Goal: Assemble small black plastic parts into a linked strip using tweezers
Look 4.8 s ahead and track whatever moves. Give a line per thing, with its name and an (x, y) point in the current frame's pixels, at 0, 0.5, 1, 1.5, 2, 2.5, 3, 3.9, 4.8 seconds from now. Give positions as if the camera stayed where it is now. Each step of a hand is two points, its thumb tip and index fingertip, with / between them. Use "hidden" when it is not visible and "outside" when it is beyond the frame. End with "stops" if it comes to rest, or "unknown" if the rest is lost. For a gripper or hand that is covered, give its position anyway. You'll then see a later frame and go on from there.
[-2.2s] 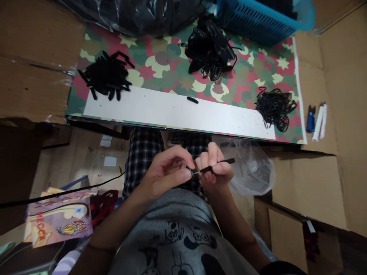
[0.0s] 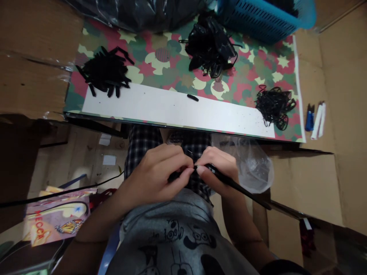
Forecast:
black tweezers: (232, 183) (228, 184) (223, 191) (234, 183) (236, 181) (237, 176) (233, 176) (227, 177) (216, 119)
small black plastic piece: (194, 167) (192, 167) (193, 165) (209, 160) (210, 159) (210, 160) (197, 166) (193, 165) (103, 99)
left hand: (189, 167)/(192, 173) (189, 165)/(188, 172) (192, 162)/(188, 170) (181, 155)/(184, 161) (179, 153)/(179, 158) (178, 150)/(180, 152) (194, 168)/(195, 168) (196, 168)/(193, 173) (138, 120)/(134, 112)
right hand: (197, 164)/(200, 175) (195, 165)/(194, 175) (196, 165)/(193, 173) (211, 160)/(208, 163) stops

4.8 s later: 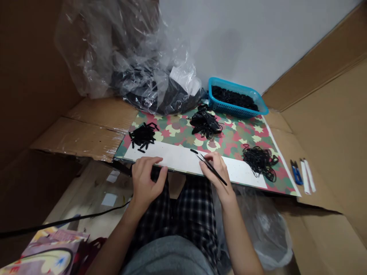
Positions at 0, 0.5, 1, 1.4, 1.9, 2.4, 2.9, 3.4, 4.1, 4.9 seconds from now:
black tweezers: (213, 169) (225, 167) (224, 175) (229, 185) (233, 186) (234, 186) (232, 182) (251, 171) (244, 200) (231, 210)
small black plastic piece: (194, 150) (196, 152) (193, 166) (195, 168) (196, 177) (194, 176) (194, 177) (193, 193) (188, 182) (191, 189)
left hand: (163, 166)/(162, 161) (160, 156)/(159, 151) (193, 161)/(192, 166) (195, 162)/(194, 167) (200, 181)/(196, 183) (201, 183)/(199, 186) (202, 184)/(193, 183) (198, 201)/(194, 201) (191, 184)/(189, 183) (192, 191)/(194, 187)
right hand: (202, 162)/(204, 161) (209, 159)/(213, 160) (211, 172)/(216, 172) (212, 179)/(216, 179) (215, 183)/(220, 184) (215, 185)/(220, 186) (219, 182)/(225, 183) (252, 169)/(260, 177) (228, 181)/(233, 181) (212, 202)/(216, 202)

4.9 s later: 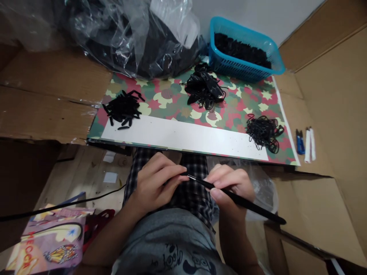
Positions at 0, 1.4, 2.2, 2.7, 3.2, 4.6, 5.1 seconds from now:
black tweezers: (236, 199) (228, 182) (264, 182) (237, 202) (235, 199) (250, 182) (280, 179)
small black plastic piece: (183, 174) (188, 184) (187, 175) (187, 176) (187, 176) (183, 171) (188, 168)
left hand: (186, 175)/(188, 171) (195, 186)/(193, 185) (191, 175)/(191, 175) (190, 176)/(191, 176) (190, 177)/(192, 176) (189, 172)/(193, 171) (188, 170)/(189, 168)
right hand: (211, 188)/(217, 189) (225, 179)/(229, 181) (243, 164)/(247, 167) (213, 191)/(216, 192) (211, 188)/(214, 188) (238, 162)/(238, 163) (268, 165)/(267, 165)

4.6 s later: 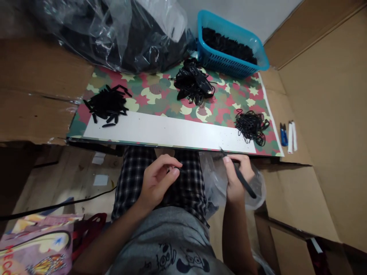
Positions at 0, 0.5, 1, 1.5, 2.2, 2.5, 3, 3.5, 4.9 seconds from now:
black tweezers: (239, 174) (265, 170) (251, 176) (282, 161) (279, 137) (266, 123) (257, 158) (246, 164) (287, 143)
left hand: (179, 168)/(182, 167) (178, 167)/(178, 164) (179, 167)/(179, 166) (180, 169)/(178, 168) (180, 168)/(178, 168) (178, 168)/(176, 168) (177, 168)/(175, 168) (177, 169)/(176, 169) (221, 161)/(235, 148)
right hand: (227, 155)/(228, 157) (255, 157)/(254, 158) (249, 163)/(239, 162) (251, 154)/(247, 156) (258, 133)/(256, 141) (246, 125)/(249, 133) (245, 147)/(240, 148) (239, 155)/(233, 156) (261, 140)/(263, 143)

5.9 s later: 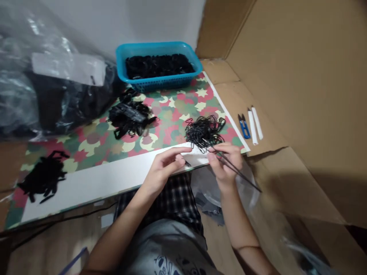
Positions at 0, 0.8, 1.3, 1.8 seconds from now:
black tweezers: (232, 167) (223, 191) (217, 187) (209, 196)
small black plastic piece: (187, 163) (172, 169) (170, 164) (168, 169)
left hand: (187, 158)/(190, 151) (170, 170)/(181, 159) (168, 166)/(181, 156) (167, 170)/(173, 162)
right hand: (209, 153)/(214, 151) (201, 175)/(206, 171) (199, 172)/(203, 167) (201, 181)/(202, 171)

